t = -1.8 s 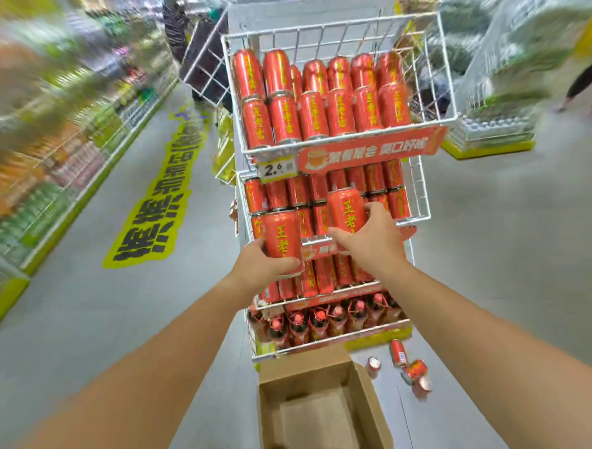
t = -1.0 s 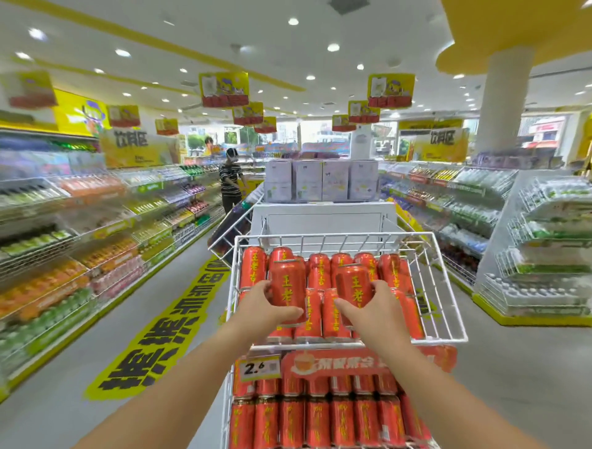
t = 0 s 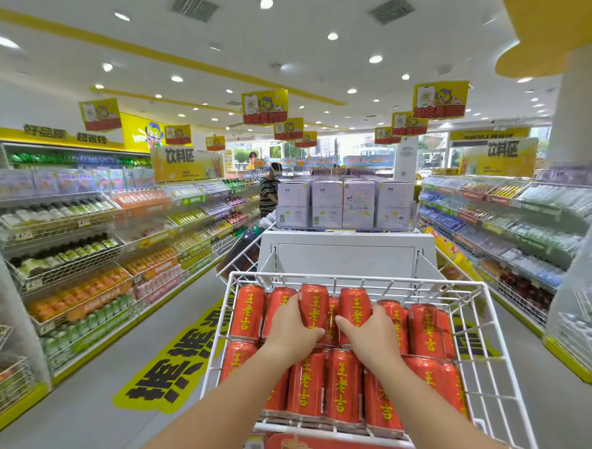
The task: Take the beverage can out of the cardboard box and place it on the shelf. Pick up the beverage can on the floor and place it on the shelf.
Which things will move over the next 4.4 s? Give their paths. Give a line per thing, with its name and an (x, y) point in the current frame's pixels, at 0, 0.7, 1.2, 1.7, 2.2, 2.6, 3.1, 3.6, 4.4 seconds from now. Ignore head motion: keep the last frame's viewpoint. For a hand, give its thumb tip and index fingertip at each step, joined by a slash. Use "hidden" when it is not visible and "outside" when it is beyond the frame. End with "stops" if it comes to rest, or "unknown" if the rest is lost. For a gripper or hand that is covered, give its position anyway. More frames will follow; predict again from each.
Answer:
left hand: (323, 333)/(313, 309) (321, 323)/(301, 294) (317, 322)/(301, 304) (312, 346)/(301, 303) (281, 436)/(261, 334) outside/(277, 444) outside outside outside
right hand: (336, 315)/(368, 311) (337, 323)/(351, 318) (333, 324)/(352, 320) (335, 334)/(363, 301) (304, 410)/(342, 342) outside/(378, 438) outside outside outside

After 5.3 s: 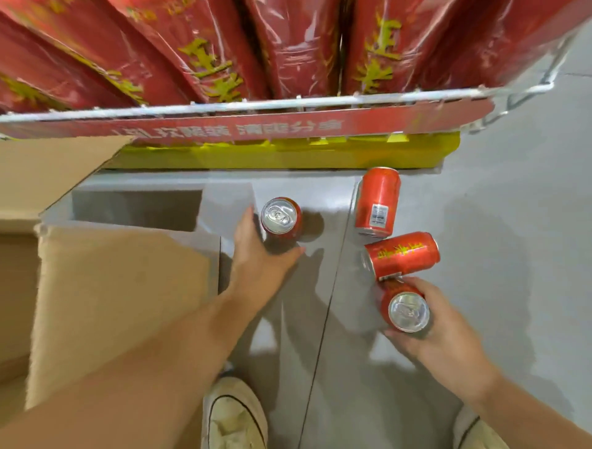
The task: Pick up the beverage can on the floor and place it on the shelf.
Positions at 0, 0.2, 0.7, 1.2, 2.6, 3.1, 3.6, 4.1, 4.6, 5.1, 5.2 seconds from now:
red beverage can: (281, 220) (284, 216) (296, 250) hidden hidden hidden hidden hidden hidden hidden hidden
red beverage can: (405, 307) (404, 303) (419, 297) hidden hidden hidden hidden hidden hidden hidden hidden
left hand: (304, 251)/(263, 209) (307, 236)/(281, 204) (324, 260)/(301, 223) unknown
right hand: (384, 338)/(394, 287) (382, 331)/(396, 284) (407, 317)/(413, 270) unknown

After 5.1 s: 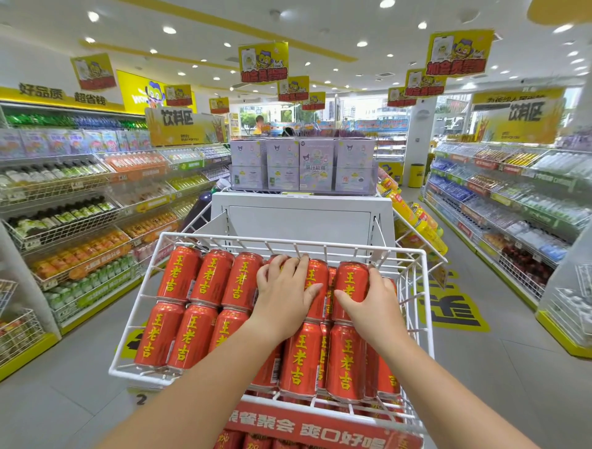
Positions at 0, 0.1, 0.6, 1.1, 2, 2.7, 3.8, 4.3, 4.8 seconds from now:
left hand: (319, 279)/(304, 254) (318, 279)/(304, 253) (315, 315)/(302, 265) (279, 432)/(266, 341) outside outside outside outside outside
right hand: (337, 288)/(367, 266) (337, 289)/(365, 270) (339, 300)/(371, 270) (315, 401)/(348, 333) outside outside outside outside outside

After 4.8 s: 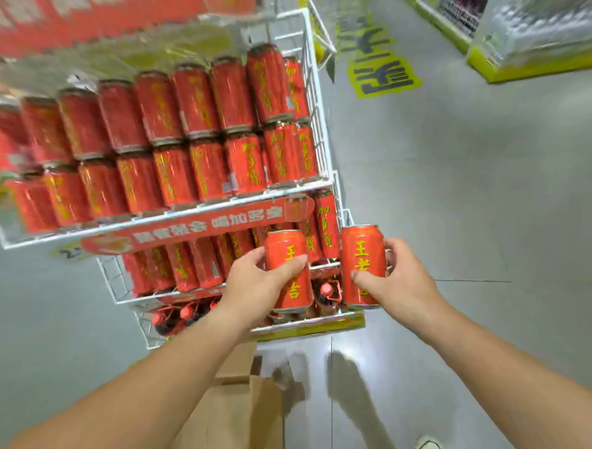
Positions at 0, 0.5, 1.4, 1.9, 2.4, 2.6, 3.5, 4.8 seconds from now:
red beverage can: (289, 270) outside hidden hidden hidden hidden hidden outside
red beverage can: (363, 266) outside outside outside outside outside outside outside
left hand: (303, 262)/(294, 256) outside unknown
right hand: (352, 274)/(368, 247) outside outside outside outside outside outside outside

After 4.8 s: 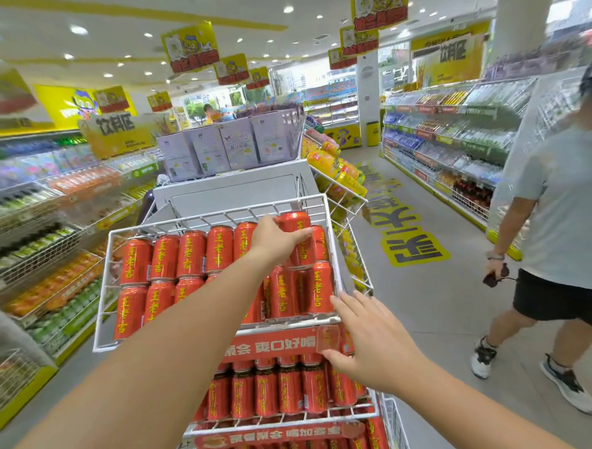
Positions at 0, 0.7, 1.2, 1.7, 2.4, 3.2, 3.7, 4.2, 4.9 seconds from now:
red beverage can: (297, 237) (314, 233) stops
left hand: (318, 228)/(288, 225) (322, 221)/(302, 218) (323, 222)/(299, 218) (319, 224)/(301, 226) (320, 250)/(303, 216) (327, 269)/(314, 275) (329, 270)/(313, 272) (340, 266)/(313, 275) (332, 264)/(314, 281)
right hand: (321, 348)/(330, 288) (355, 323)/(358, 267) (348, 319)/(352, 263) (346, 317)/(351, 261) (340, 310)/(344, 257) (340, 308)/(345, 256) (342, 301)/(348, 252) (339, 296)/(344, 253) (349, 291)/(355, 248)

